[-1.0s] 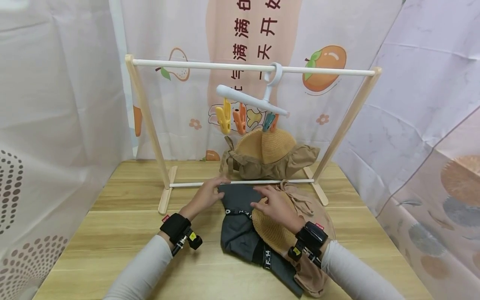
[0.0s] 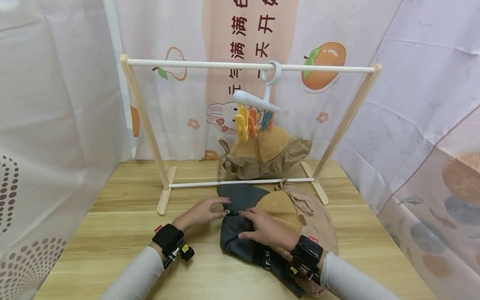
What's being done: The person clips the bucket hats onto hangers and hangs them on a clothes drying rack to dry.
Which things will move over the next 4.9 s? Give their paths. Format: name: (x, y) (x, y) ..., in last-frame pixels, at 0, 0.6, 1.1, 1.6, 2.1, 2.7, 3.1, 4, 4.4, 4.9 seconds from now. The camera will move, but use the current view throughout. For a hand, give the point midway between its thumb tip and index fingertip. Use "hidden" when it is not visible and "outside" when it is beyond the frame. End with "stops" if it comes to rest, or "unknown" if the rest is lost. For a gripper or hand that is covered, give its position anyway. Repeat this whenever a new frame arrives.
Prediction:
left hand: (232, 210) (229, 218) (232, 223) (232, 227) stops
right hand: (242, 227) (239, 242) (239, 250) (238, 250) (240, 251) stops

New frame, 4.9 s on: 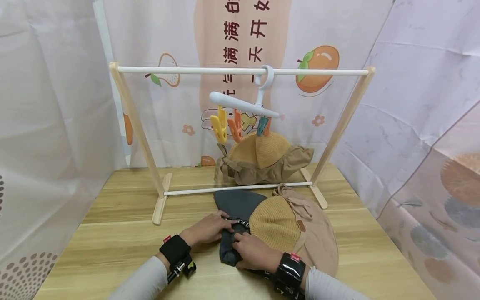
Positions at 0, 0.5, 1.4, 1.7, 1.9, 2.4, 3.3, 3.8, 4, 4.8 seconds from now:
dark gray bucket hat: (239, 230) (240, 231) (240, 229) (240, 231) (240, 231) (242, 232) (245, 234) (247, 233) stops
left hand: (231, 236) (231, 234) (232, 236) (234, 238) (234, 238) (237, 235) (239, 229) (238, 223) (237, 218) (237, 212)

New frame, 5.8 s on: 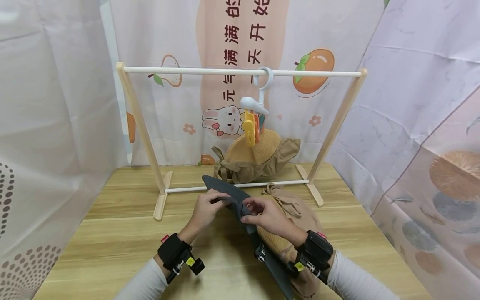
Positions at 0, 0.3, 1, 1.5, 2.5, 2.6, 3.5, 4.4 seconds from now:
dark gray bucket hat: (247, 224) (246, 224) (244, 222) (244, 220) (234, 218) (235, 219) (230, 221) (238, 218)
left hand: (235, 200) (233, 198) (232, 196) (232, 193) (231, 183) (230, 183) (227, 175) (230, 166)
right hand: (246, 213) (244, 213) (243, 211) (242, 210) (239, 203) (238, 203) (235, 197) (242, 185)

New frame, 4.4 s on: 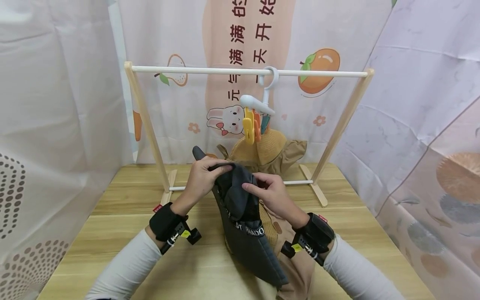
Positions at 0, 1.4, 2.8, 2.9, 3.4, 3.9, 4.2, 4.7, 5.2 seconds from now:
dark gray bucket hat: (242, 217) (245, 210) (250, 204) (250, 203) (249, 197) (247, 192) (247, 190) (244, 189) (242, 189)
left hand: (235, 165) (240, 161) (248, 151) (248, 150) (247, 143) (244, 136) (244, 132) (241, 129) (240, 134)
right hand: (247, 184) (252, 179) (263, 161) (264, 160) (264, 160) (262, 154) (261, 151) (259, 149) (257, 153)

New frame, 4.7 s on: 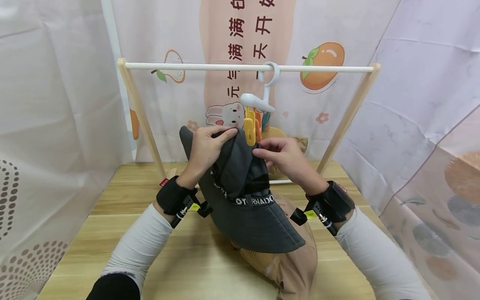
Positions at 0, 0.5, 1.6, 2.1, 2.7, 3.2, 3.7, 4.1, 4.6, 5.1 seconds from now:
dark gray bucket hat: (243, 192) (242, 191) (248, 187) (251, 184) (251, 183) (253, 183) (253, 183) (257, 182) (257, 175) (253, 174)
white hanger with colorful clips: (259, 104) (259, 104) (259, 104) (259, 104) (259, 104) (250, 102) (249, 102) (249, 99) stops
left hand: (239, 128) (239, 134) (244, 136) (246, 140) (249, 137) (250, 142) (253, 139) (256, 139) (257, 132) (252, 135)
right hand: (259, 150) (257, 153) (268, 145) (271, 130) (271, 120) (268, 119) (267, 118) (265, 118) (264, 122) (261, 131)

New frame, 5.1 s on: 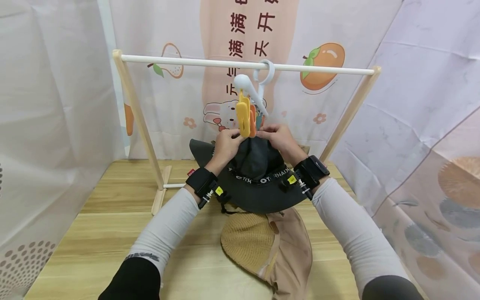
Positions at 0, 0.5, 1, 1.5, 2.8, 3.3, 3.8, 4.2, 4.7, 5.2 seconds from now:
dark gray bucket hat: (251, 173) (249, 171) (249, 172) (248, 170) (249, 161) (247, 154) stops
left hand: (251, 135) (245, 136) (240, 136) (238, 138) (231, 143) (228, 143) (228, 145) (226, 149) (224, 155) (229, 169)
right hand: (261, 131) (263, 135) (270, 143) (274, 149) (284, 152) (280, 151) (280, 152) (283, 153) (285, 161) (280, 171)

